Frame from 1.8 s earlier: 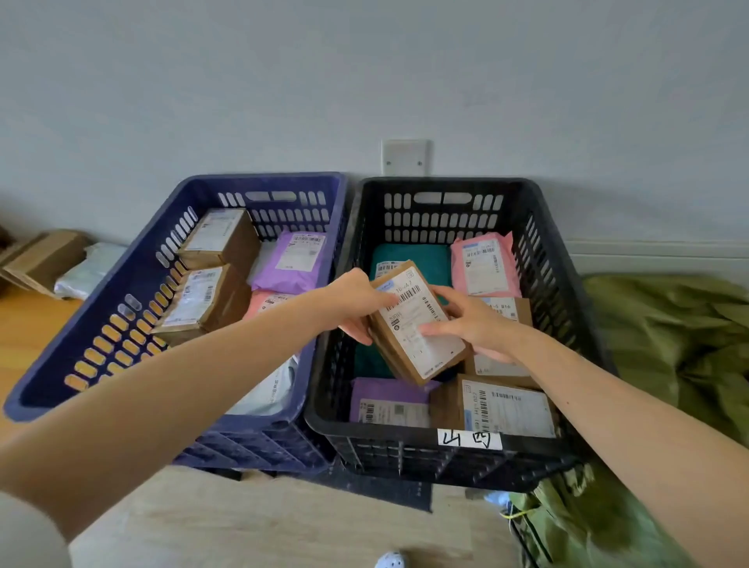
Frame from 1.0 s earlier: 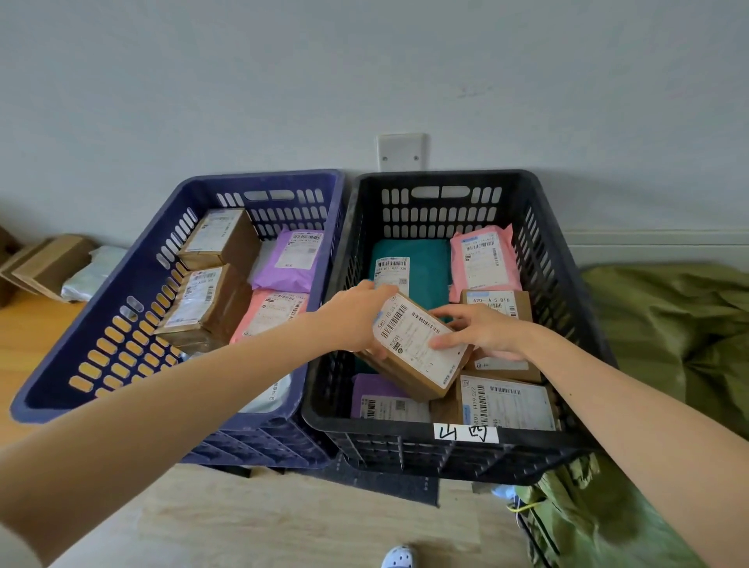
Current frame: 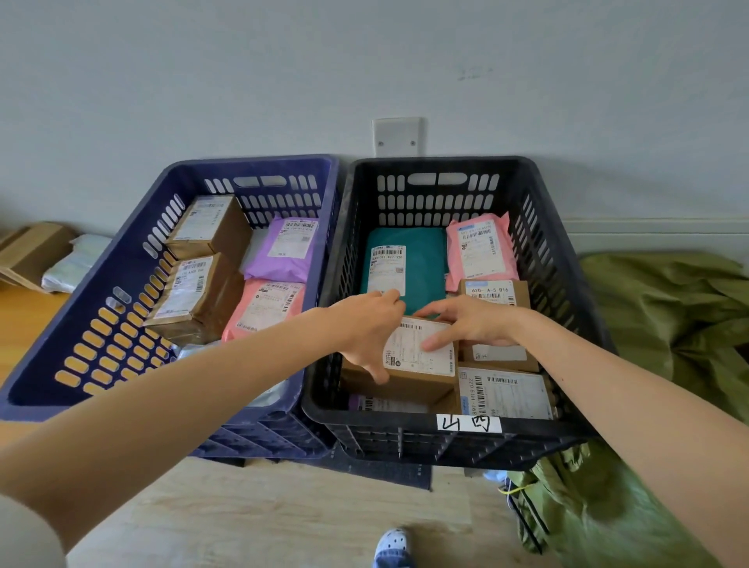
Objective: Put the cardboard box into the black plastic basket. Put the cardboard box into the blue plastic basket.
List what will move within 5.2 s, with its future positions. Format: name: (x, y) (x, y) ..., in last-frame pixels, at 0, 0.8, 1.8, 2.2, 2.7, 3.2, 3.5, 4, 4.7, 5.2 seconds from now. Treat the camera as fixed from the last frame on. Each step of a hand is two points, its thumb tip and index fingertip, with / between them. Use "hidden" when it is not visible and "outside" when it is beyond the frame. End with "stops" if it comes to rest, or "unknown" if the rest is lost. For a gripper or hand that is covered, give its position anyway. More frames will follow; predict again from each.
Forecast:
cardboard box with white label: (401, 358) (402, 370) (400, 393) (399, 391) (390, 386) (390, 386) hidden hidden hidden hidden
left hand: (393, 379)/(397, 317) (391, 395)/(398, 330) (364, 384)/(395, 392) (359, 391)/(395, 402) (343, 354)/(385, 344) (198, 388)/(230, 343) (15, 391)/(51, 340) outside outside outside
right hand: (423, 347)/(411, 320) (418, 365)/(407, 337) (433, 409)/(389, 366) (430, 411)/(387, 368) (403, 383)/(378, 319) (265, 386)/(247, 316) (94, 390)/(88, 317) outside outside outside

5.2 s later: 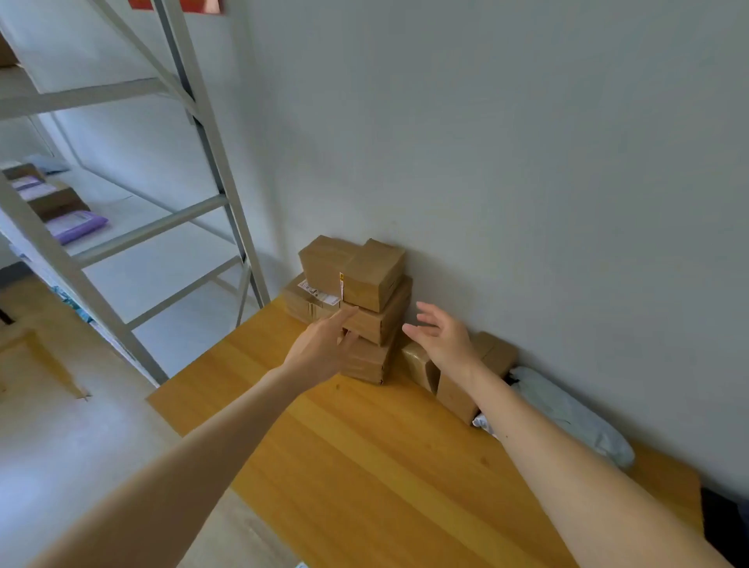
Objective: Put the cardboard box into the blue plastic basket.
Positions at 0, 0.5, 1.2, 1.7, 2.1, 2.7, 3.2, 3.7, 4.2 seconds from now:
small cardboard box with large taped label: (373, 275) (375, 273) (387, 270) (403, 281) (393, 352) (365, 352) (307, 367) (261, 373) (256, 471)
left hand: (354, 327)/(356, 301) (343, 271)/(347, 256) (345, 255)/(358, 257) (368, 279)/(366, 253) (377, 381)/(392, 275) (337, 335)/(323, 317) (230, 360)/(261, 355) (172, 391)/(190, 354) (140, 495)/(182, 441)
right hand: (404, 324)/(416, 301) (376, 277)/(395, 267) (389, 272)/(401, 260) (402, 283)/(420, 282) (400, 363)/(428, 340) (368, 411)/(404, 369) (288, 381)/(359, 355) (188, 429)/(237, 385) (135, 567)/(227, 504)

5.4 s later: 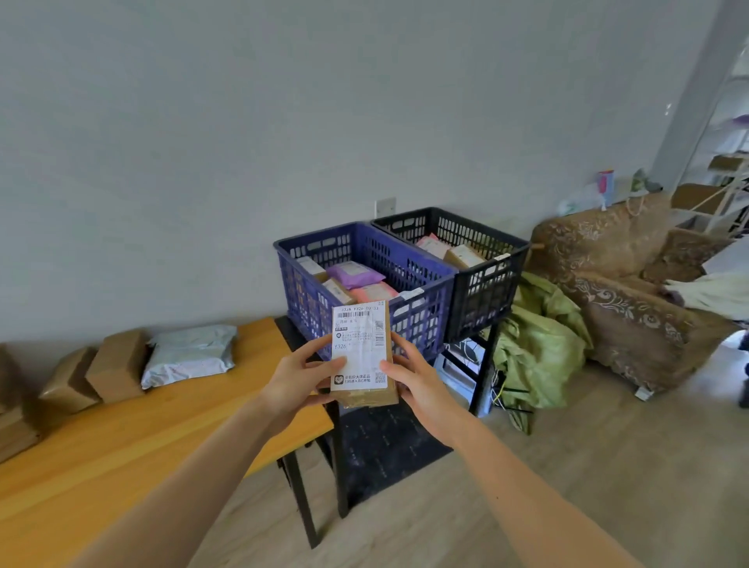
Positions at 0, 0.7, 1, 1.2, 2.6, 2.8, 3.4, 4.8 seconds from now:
small cardboard box with large taped label: (363, 353) (428, 272) (393, 239) (373, 241) (362, 300) (362, 306) (361, 312) (362, 319)
left hand: (346, 360)/(338, 336) (417, 277)/(409, 262) (384, 246)/(376, 232) (364, 253)/(356, 235) (373, 319)/(371, 296) (367, 320)/(372, 300) (363, 323)/(370, 320) (376, 326)/(373, 338)
right hand: (375, 364)/(381, 333) (437, 282)/(446, 257) (405, 237)/(410, 225) (382, 236)/(381, 230) (361, 303)/(351, 301) (364, 309)/(356, 304) (365, 313)/(356, 312) (370, 330)/(346, 324)

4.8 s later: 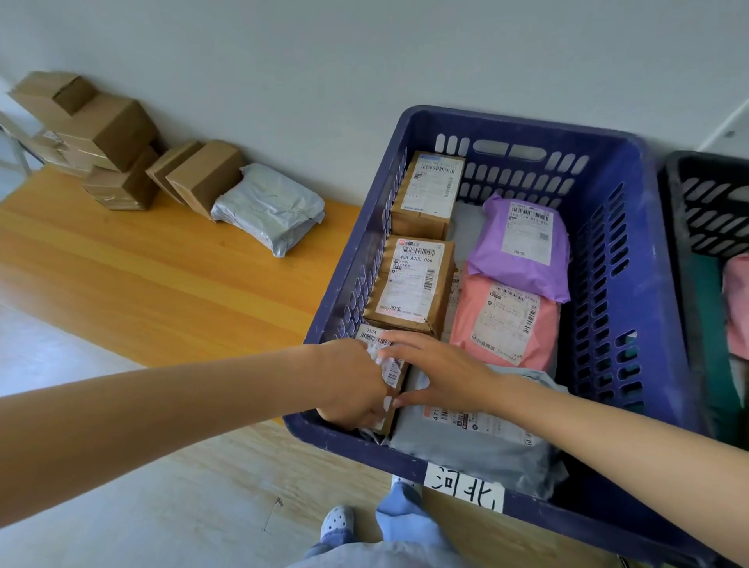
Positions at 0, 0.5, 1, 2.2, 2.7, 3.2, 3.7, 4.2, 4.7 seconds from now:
cardboard box with blue-marked label: (109, 131) (109, 131) (109, 131) (109, 131) (104, 128) (115, 133) (109, 129) (60, 135) outside
left hand: (381, 416)/(381, 414) (403, 333)/(410, 324) (176, 214)/(214, 195) (39, 127)/(46, 107) (55, 124)/(71, 135) (74, 136)/(88, 146) (51, 124)/(89, 143) outside/(15, 74) outside
right hand: (390, 396)/(374, 347) (402, 323)/(401, 259) (211, 203)/(226, 134) (71, 123)/(101, 112) (104, 131)/(131, 127) (109, 135)/(135, 131) (108, 128)/(133, 123) (54, 121)/(88, 116) (5, 178)/outside

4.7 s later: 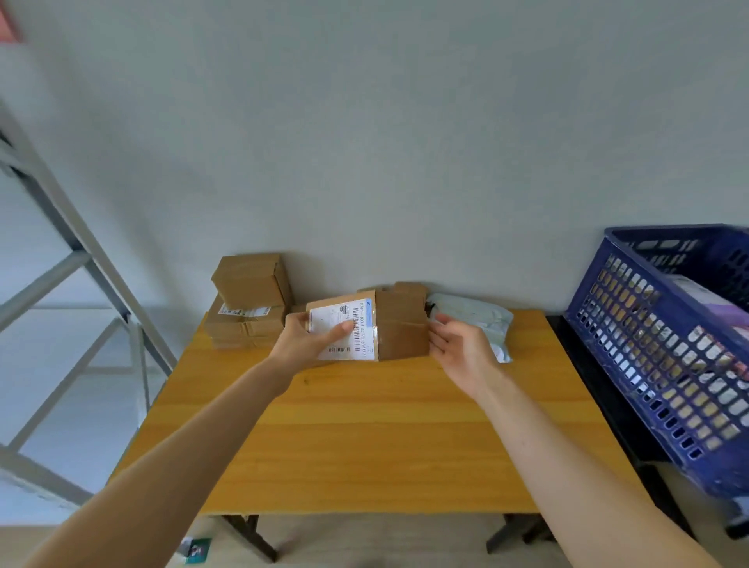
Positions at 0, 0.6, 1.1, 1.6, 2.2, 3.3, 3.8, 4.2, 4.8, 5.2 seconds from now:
cardboard box with blue-marked label: (369, 326) (385, 358) (364, 373) (333, 432) (566, 558) outside outside outside outside (718, 261)
left hand: (351, 323)/(313, 315) (350, 360)/(334, 359) (337, 388)/(334, 352) (284, 473)/(300, 399) outside/(527, 502) outside outside outside outside/(735, 247) (731, 268)/(700, 247)
right hand: (433, 332)/(427, 317) (419, 377)/(440, 335) (366, 384)/(384, 339) (345, 455)/(363, 402) outside/(632, 541) outside outside outside outside (734, 282)/(713, 263)

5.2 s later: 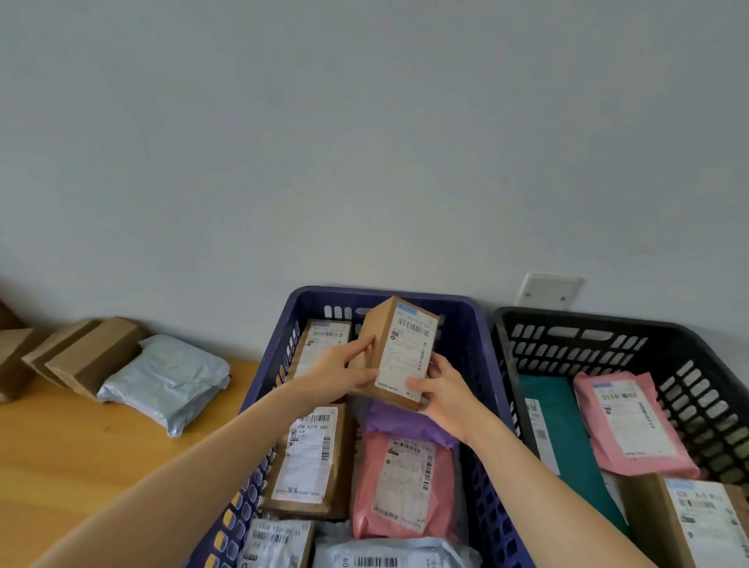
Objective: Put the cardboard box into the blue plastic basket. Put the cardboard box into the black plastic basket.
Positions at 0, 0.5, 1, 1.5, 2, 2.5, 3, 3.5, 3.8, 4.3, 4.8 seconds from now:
cardboard box with blue-marked label: (398, 351) (383, 358) (374, 359) (372, 364) (371, 365) (373, 366) (374, 367) (374, 367) (374, 367) hidden hidden
purple mailer bag with white label: (412, 422) (412, 422) (412, 422) (427, 392) (428, 393) (428, 392) (435, 396) (435, 396) (435, 396) hidden hidden
left hand: (377, 368)/(373, 330) (364, 370)/(361, 338) (368, 370)/(371, 349) (371, 393)/(387, 357) (371, 392)/(387, 359) (365, 393)/(386, 360) (348, 393)/(361, 358) (169, 382)/(181, 340) outside outside outside
right hand: (402, 385)/(410, 351) (393, 374)/(402, 348) (379, 371)/(387, 362) (378, 429)/(389, 386) (398, 429)/(400, 428) (394, 424)/(399, 416) (384, 408)/(393, 362) (252, 378)/(264, 330) (102, 391)/(125, 341) outside outside

